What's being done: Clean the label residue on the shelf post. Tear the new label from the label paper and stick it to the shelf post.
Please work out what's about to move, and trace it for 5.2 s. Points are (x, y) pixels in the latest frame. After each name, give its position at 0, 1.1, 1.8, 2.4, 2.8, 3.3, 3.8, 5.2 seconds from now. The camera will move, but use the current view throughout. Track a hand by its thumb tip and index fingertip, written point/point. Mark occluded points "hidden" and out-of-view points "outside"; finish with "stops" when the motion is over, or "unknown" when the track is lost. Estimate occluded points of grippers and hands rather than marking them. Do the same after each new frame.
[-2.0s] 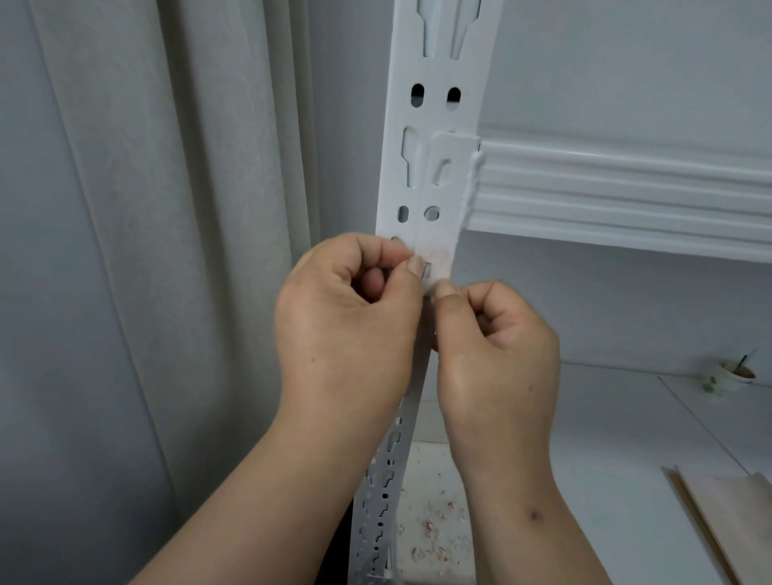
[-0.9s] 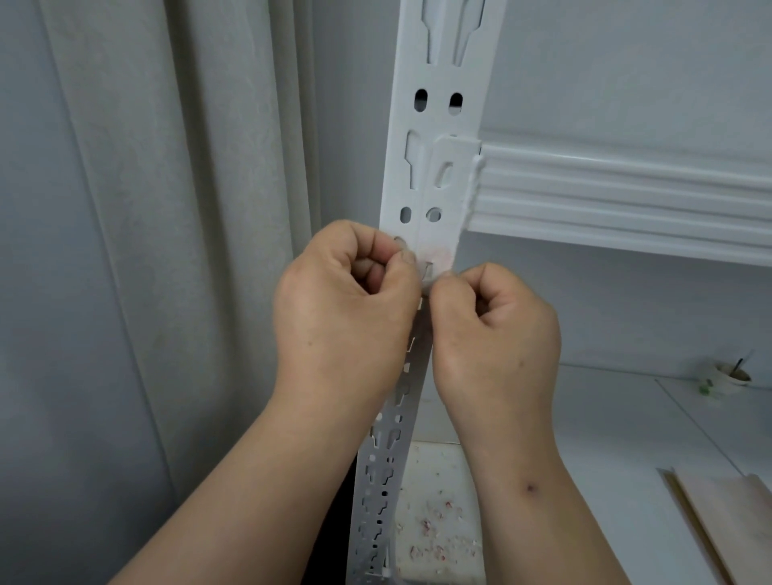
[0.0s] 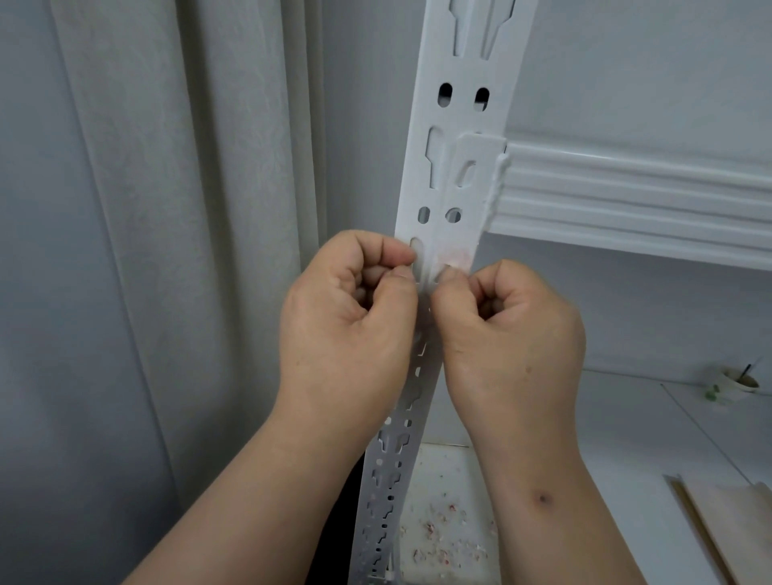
sheet of red-bordered labels: hidden hidden hidden hidden hidden outside outside (551, 542)
left hand: (404, 266)/(423, 261) (425, 241)/(421, 271) (438, 243)/(428, 266) (424, 252)/(431, 270) (454, 334)/(480, 333) (524, 390)/(553, 384) (518, 388)/(503, 427) (490, 532)/(487, 473)
right hand: (444, 268)/(464, 323) (458, 258)/(464, 325) (467, 266)/(466, 330) (475, 322)/(451, 317) (498, 353)/(472, 380) (512, 380)/(510, 412) (517, 393)/(525, 437) (565, 551)/(567, 543)

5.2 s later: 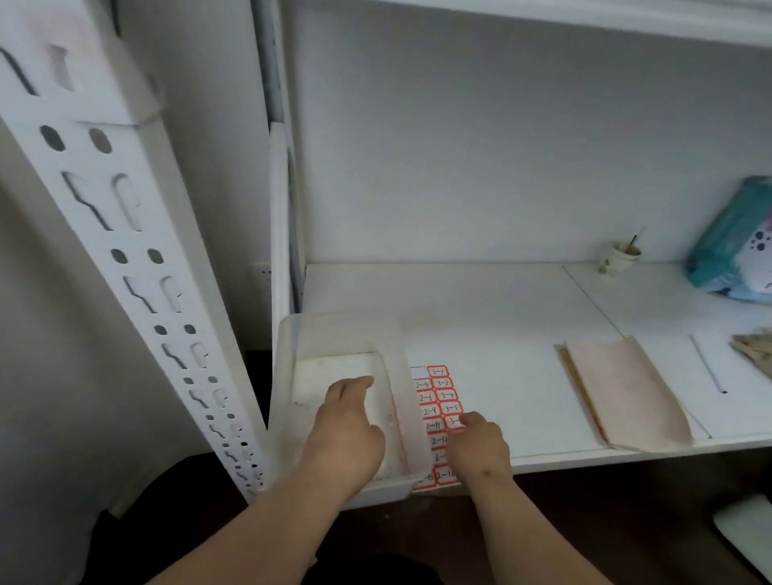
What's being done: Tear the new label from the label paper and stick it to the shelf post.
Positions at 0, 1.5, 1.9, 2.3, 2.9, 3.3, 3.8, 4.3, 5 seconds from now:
sheet of red-bordered labels: (435, 422) (387, 405) (312, 486) (262, 517) (276, 504) (294, 486) (299, 474) (307, 491) (329, 477)
red-bordered label marked 2-4: hidden (392, 323) (348, 383) (335, 390) (315, 401) (343, 398) (359, 398) (356, 395) (292, 421)
left hand: (369, 426)/(369, 372) (331, 340)/(341, 339) (309, 393)/(308, 393) (288, 408)/(310, 385) (298, 414)/(320, 397) (296, 411)/(314, 395) (272, 388)/(240, 384) (262, 404)/(290, 402) (294, 402)/(316, 418)
right hand: (451, 427)/(457, 420) (367, 456)/(415, 391) (330, 422)/(370, 367) (291, 411)/(325, 394) (319, 403)/(315, 419) (344, 398)/(336, 408) (370, 388)/(357, 399) (376, 386)/(361, 403) (285, 446)/(296, 420)

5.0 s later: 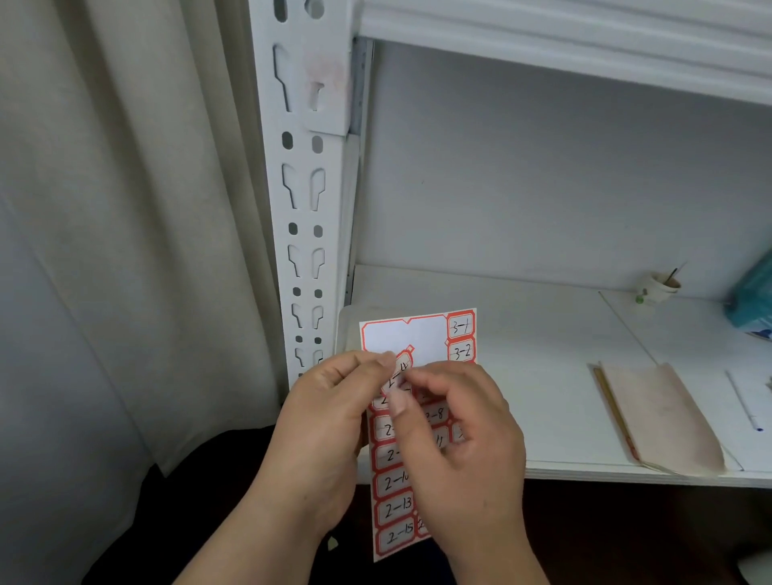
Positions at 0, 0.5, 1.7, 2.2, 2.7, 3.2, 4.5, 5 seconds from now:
sheet of red-bordered labels: (417, 425) (421, 455) (489, 419) (479, 425) (466, 476) (466, 476) hidden hidden
red-bordered label marked 2-4: (397, 372) (398, 365) (438, 371) (436, 371) (438, 356) (409, 323) (313, 49) (317, 42)
left hand: (396, 359)/(412, 374) (390, 344)/(406, 359) (432, 367)/(440, 373) (432, 372)/(439, 373) (447, 353)/(451, 358) (401, 317)/(386, 296) (299, 41)/outside (308, 32)/outside
right hand: (400, 386)/(401, 371) (471, 392)/(489, 367) (517, 375)/(519, 355) (488, 373)/(482, 359) (443, 352)/(438, 348) (422, 317)/(415, 304) (338, 50)/(355, 51) (338, 45)/(361, 52)

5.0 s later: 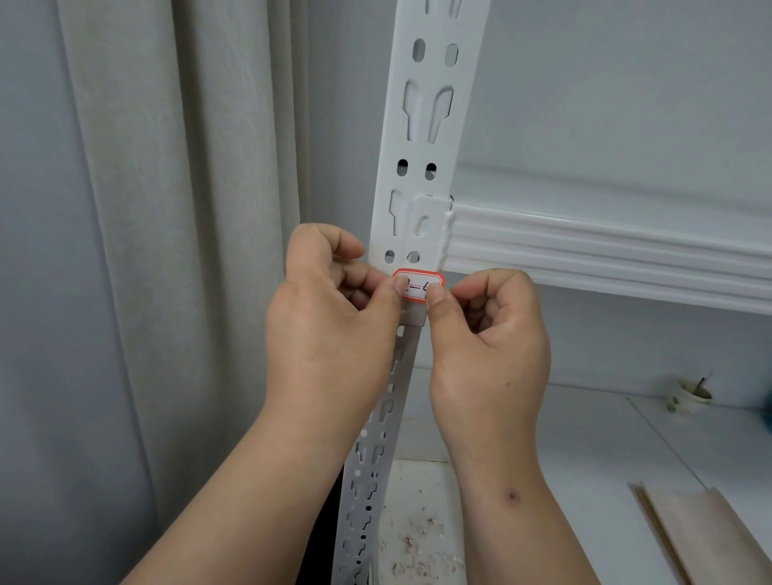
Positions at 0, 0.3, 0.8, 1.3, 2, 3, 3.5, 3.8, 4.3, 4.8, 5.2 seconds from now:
left hand: (408, 271)/(371, 255) (405, 272)/(369, 253) (401, 273)/(367, 257) (401, 271)/(370, 255) (402, 273)/(374, 253) (390, 306)/(393, 285) (393, 301)/(410, 279) (397, 305)/(411, 278) (395, 261)/(364, 240) (390, 272)/(375, 250) (380, 286)/(381, 255)
right hand: (429, 280)/(451, 297) (426, 278)/(448, 294) (424, 276)/(448, 294) (425, 276)/(447, 289) (426, 273)/(448, 290) (428, 279)/(440, 297) (430, 278)/(440, 298) (428, 280)/(439, 299) (431, 279)/(436, 300) (432, 282)/(433, 302) (432, 286)/(429, 304)

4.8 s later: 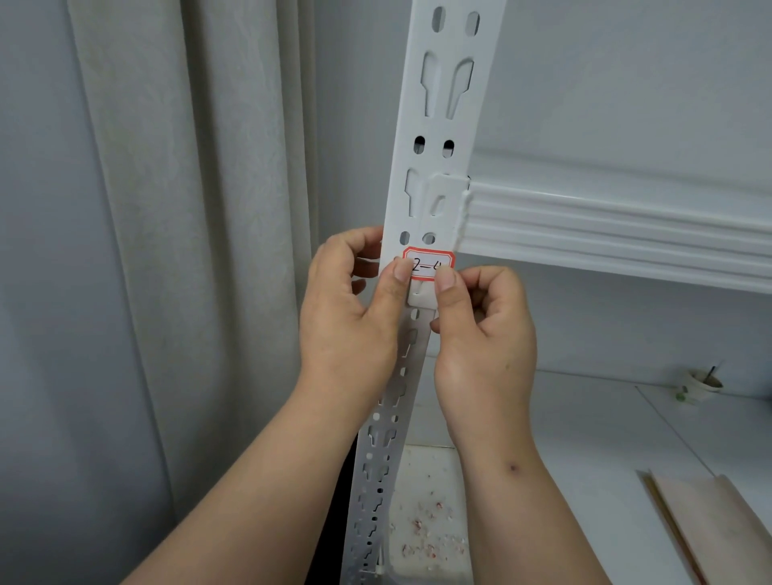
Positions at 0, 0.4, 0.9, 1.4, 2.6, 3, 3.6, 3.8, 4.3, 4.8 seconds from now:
left hand: (404, 254)/(389, 232) (395, 268)/(395, 237) (402, 245)/(400, 242) (412, 248)/(397, 242) (402, 295)/(387, 260) (390, 277)/(388, 258) (423, 265)/(402, 251) (417, 268)/(401, 248) (405, 237)/(391, 244) (404, 260)/(388, 251)
right hand: (447, 264)/(448, 284) (447, 268)/(444, 287) (457, 257)/(447, 287) (446, 261)/(431, 278) (450, 316)/(452, 259) (445, 326)/(446, 271) (441, 272)/(432, 286) (443, 272)/(432, 284) (446, 241)/(438, 285) (438, 264)/(434, 280)

